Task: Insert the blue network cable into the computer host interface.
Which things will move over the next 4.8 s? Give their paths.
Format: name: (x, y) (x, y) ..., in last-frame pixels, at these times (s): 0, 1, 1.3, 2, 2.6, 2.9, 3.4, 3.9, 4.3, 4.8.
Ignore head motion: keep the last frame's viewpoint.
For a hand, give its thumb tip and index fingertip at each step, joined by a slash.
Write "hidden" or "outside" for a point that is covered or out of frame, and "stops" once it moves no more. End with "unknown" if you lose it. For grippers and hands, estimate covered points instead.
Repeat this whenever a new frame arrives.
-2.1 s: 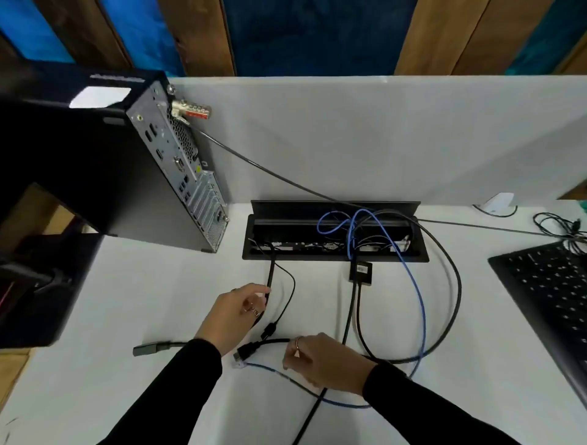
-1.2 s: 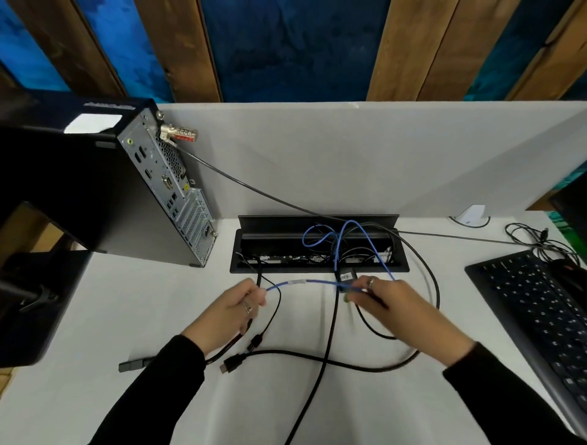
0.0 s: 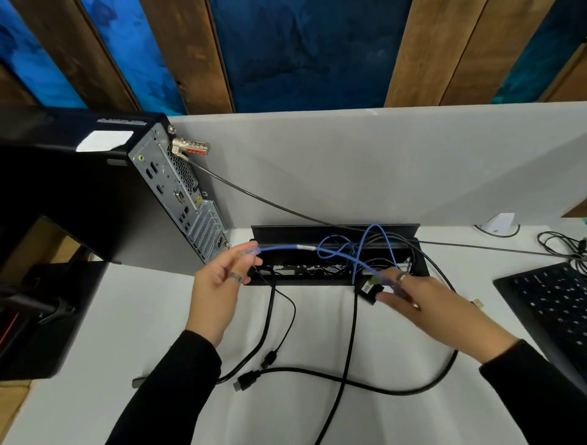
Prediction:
blue network cable: (344, 255) (404, 246) (399, 242) (394, 235) (382, 231) (375, 227) (369, 221) (366, 220) (368, 223) (367, 231)
left hand: (249, 252)/(259, 242) (255, 255)/(257, 240) (247, 248)/(247, 233) (202, 162)/(210, 147) (183, 143)/(173, 106) (185, 143)/(172, 104) (183, 140)/(174, 105) (184, 140)/(172, 104) (185, 139)/(174, 105) (173, 132)/(168, 100)
right hand: (375, 293)/(370, 288) (268, 254)/(269, 256) (264, 254)/(266, 251) (232, 228)/(240, 226) (212, 213)/(220, 222) (198, 207)/(202, 214) (193, 212)/(201, 215) (189, 219)/(196, 214) (191, 211)/(195, 207) (224, 222)/(222, 220)

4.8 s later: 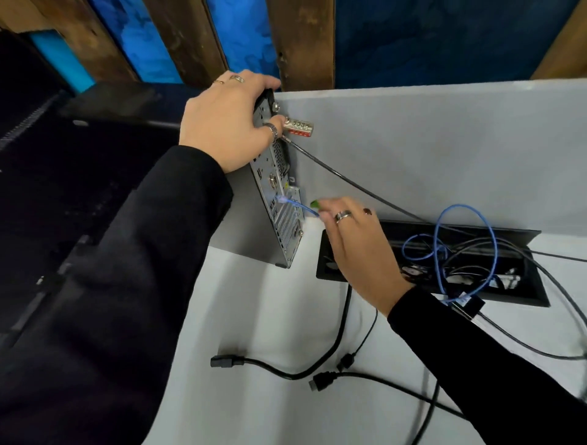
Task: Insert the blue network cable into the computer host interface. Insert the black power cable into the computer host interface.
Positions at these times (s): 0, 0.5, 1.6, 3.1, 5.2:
blue network cable: (493, 239) (444, 207) stops
black power cable: (328, 354) (317, 363) (378, 304) (362, 309) (314, 232)
left hand: (283, 111)/(278, 74) (239, 183)/(240, 139) (312, 274)/(323, 277) (306, 248)/(311, 248) (296, 137)/(299, 105)
right hand: (326, 214)/(319, 211) (332, 367)/(326, 366) (397, 322)/(396, 337) (397, 248)/(384, 258) (317, 228)/(324, 237)

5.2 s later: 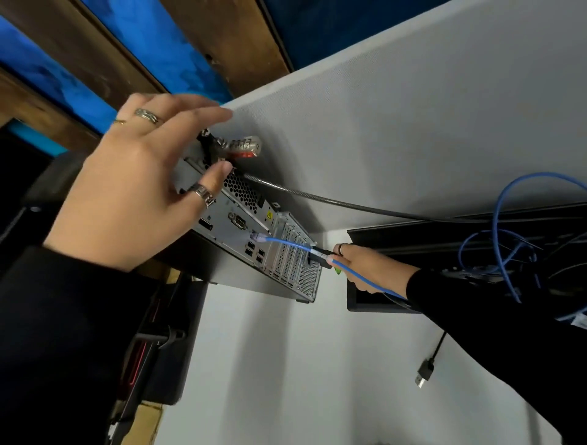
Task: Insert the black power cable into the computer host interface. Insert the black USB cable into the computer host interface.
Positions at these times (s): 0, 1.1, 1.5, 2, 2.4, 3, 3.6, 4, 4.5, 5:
black power cable: (323, 259) (316, 259) (313, 258) (312, 257) (311, 256) (391, 261) stops
thin black USB cable: (439, 344) (439, 344) (439, 344) (439, 344) (439, 344) (439, 344) (485, 331) (495, 402) outside outside
right hand: (330, 249)/(338, 261) (320, 254)/(339, 263) (317, 252)/(337, 259) unknown

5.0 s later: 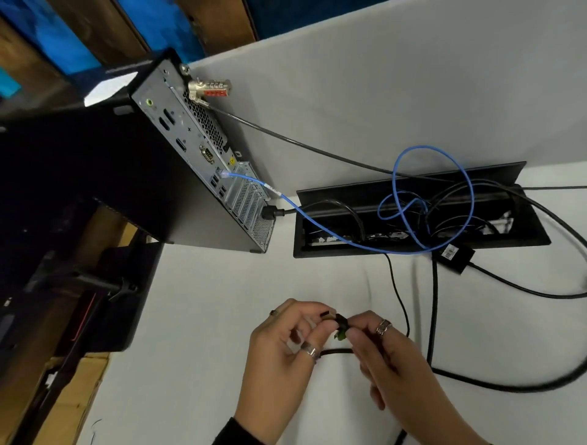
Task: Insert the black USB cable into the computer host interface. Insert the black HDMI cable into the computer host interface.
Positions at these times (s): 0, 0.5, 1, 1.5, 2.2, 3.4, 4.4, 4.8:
thin black USB cable: (399, 298) (389, 273) (372, 253) (352, 239) (234, 192) (261, 216) stops
black HDMI cable: (541, 387) (541, 387) (541, 387) (541, 387) (541, 387) (541, 387) outside outside
left hand: (339, 324)/(341, 313) (299, 263)/(298, 255) (288, 247)/(289, 234) (197, 97)/(203, 91) (168, 90)/(154, 47) (176, 125)/(162, 74) (293, 334)/(305, 329) (395, 354)/(392, 328)
right hand: (345, 329)/(339, 345) (309, 266)/(300, 273) (295, 252)/(284, 262) (265, 203)/(267, 208) (246, 209)/(256, 210) (290, 232)/(289, 215) (370, 351)/(369, 351) (401, 361)/(392, 365)

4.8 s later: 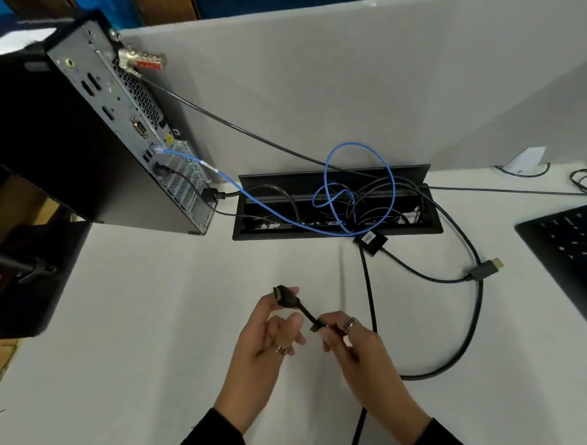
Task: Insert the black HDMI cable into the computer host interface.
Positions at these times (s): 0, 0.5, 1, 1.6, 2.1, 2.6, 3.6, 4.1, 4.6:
black HDMI cable: (459, 355) (471, 348) (459, 326) (385, 362) (361, 377) (429, 338) (400, 353) (405, 339) (369, 334)
black DisplayPort cable: (372, 312) (372, 312) (329, 358) (368, 254) (329, 295) (319, 308) (274, 294) (282, 311) (279, 309)
left hand: (307, 316)/(308, 297) (288, 309)/(292, 308) (245, 289)/(247, 294) (196, 286)/(209, 288) (288, 230)/(280, 203) (295, 261)/(304, 257) (208, 290)/(202, 298) (211, 262)/(207, 263) (204, 251)/(204, 249)
right hand: (319, 329)/(310, 331) (373, 351)/(345, 328) (367, 330)/(356, 322) (401, 282)/(390, 273) (367, 320)/(351, 310) (342, 317)/(334, 311) (343, 313)/(316, 304) (315, 314)/(317, 315) (388, 274)/(394, 256)

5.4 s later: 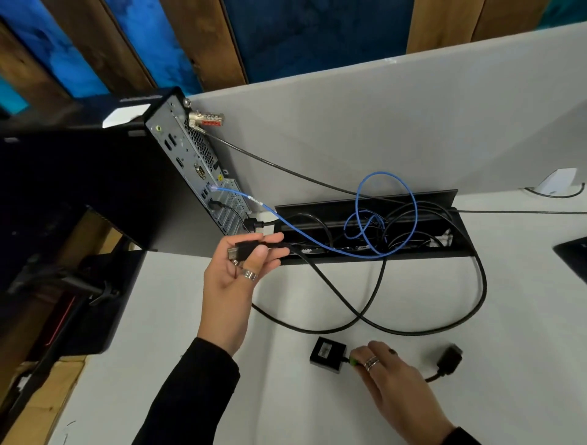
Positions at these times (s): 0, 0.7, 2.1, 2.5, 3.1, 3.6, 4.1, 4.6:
black HDMI cable: (431, 331) (469, 310) (247, 182) (244, 177) (298, 239) (300, 237) (187, 141) (179, 141)
left hand: (263, 247)/(265, 237) (292, 257)/(281, 243) (172, 116)/(181, 108) (180, 99)/(186, 82) (176, 106)/(187, 80) (174, 105)/(186, 82) (161, 85)/(185, 78) (160, 87)/(183, 77)
right hand: (351, 374)/(351, 365) (276, 256)/(268, 251) (252, 182)/(248, 186) (249, 177)/(247, 181) (243, 162)/(226, 162) (230, 154)/(219, 159) (190, 138)/(196, 145) (179, 136)/(186, 140)

